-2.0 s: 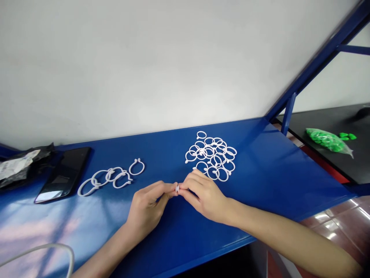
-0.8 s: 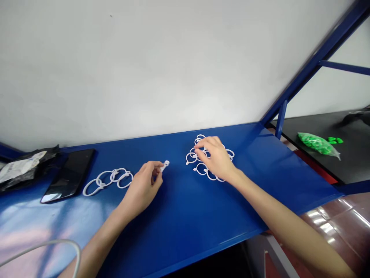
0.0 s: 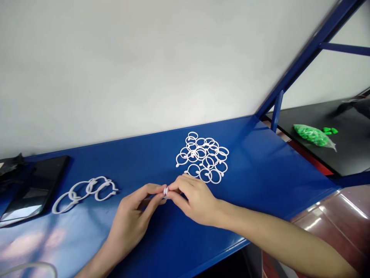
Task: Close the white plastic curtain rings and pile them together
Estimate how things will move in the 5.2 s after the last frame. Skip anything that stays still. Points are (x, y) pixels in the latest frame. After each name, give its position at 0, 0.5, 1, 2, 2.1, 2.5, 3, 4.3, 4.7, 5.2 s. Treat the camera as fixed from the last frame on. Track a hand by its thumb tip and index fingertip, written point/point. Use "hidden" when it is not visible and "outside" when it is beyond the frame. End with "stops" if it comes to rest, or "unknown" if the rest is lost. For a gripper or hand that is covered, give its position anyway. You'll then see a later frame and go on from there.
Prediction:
white plastic curtain ring: (165, 195) (167, 198) (191, 163) hidden hidden hidden hidden hidden hidden hidden
white plastic curtain ring: (97, 185) (97, 185) (107, 183) (127, 178) (138, 182) (160, 194) (162, 193) (170, 183) (188, 145) hidden
white plastic curtain ring: (80, 190) (80, 190) hidden hidden hidden hidden hidden hidden hidden (136, 186)
white plastic curtain ring: (105, 192) (105, 192) (110, 192) (123, 193) (127, 195) (155, 201) (144, 189) stops
left hand: (163, 193)/(164, 192) (166, 203)/(169, 201) (119, 175)/(116, 170) (125, 169)/(124, 166) (132, 174)/(131, 170) (150, 186)/(154, 182) (149, 186)/(158, 184) (159, 192)/(164, 187) (155, 198)/(151, 197) (138, 184)/(138, 192)
right hand: (166, 193)/(169, 196) (168, 200)/(168, 203) (187, 163)/(187, 165) (169, 193)/(168, 186) (167, 197)/(164, 182) (163, 197)/(162, 195) (167, 192)/(166, 195) (169, 189)/(168, 190) (185, 146)/(184, 147) (181, 152)/(180, 154)

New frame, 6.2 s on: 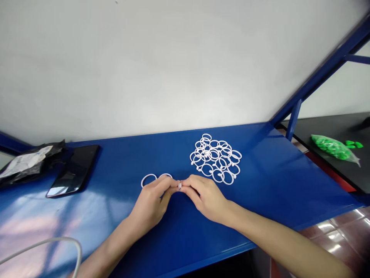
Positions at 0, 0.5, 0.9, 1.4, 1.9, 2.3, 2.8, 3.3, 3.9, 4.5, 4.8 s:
white plastic curtain ring: (180, 186) (189, 176) (208, 153) (195, 151) (189, 151) stops
white plastic curtain ring: (165, 178) (165, 178) (165, 178) (175, 181) (175, 182) (181, 178) (184, 187) (182, 185) (183, 185) (194, 146) (189, 144)
white plastic curtain ring: (149, 181) (149, 181) (149, 181) (149, 181) (149, 181) (149, 181) (149, 181) (149, 181) (149, 181) (156, 180) (165, 181)
left hand: (175, 185)/(179, 190) (172, 181)/(167, 175) (170, 185)/(170, 183) (177, 187)/(176, 191) (178, 182)/(181, 184) (175, 175)/(174, 175) (180, 183)/(178, 183) (179, 183)/(180, 183) (178, 188)/(183, 188) (154, 173)/(155, 175) (160, 176)/(160, 178)
right hand: (182, 188)/(180, 192) (186, 178)/(184, 177) (204, 153)/(201, 152) (197, 152)/(192, 152) (179, 185)/(175, 180) (186, 177)/(186, 176) (182, 182)/(184, 180) (182, 183)/(178, 183) (183, 186)/(180, 185) (194, 148)/(192, 149) (194, 152)/(192, 154)

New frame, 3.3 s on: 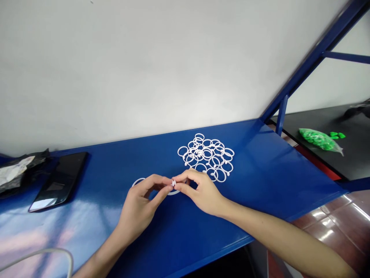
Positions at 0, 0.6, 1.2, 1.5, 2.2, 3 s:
white plastic curtain ring: (174, 187) (175, 187) (187, 146) (181, 145) stops
white plastic curtain ring: (139, 185) (139, 185) (149, 183) (157, 184) (170, 186) (173, 187)
left hand: (171, 185)/(172, 185) (170, 190)/(175, 189) (146, 176)/(148, 178) (152, 179)/(153, 181) (168, 182)/(166, 179) (173, 188)/(172, 193)
right hand: (174, 185)/(170, 185) (175, 188)/(172, 187) (186, 149)/(185, 149) (186, 153)/(184, 154) (175, 186)/(175, 188) (176, 189)/(173, 192)

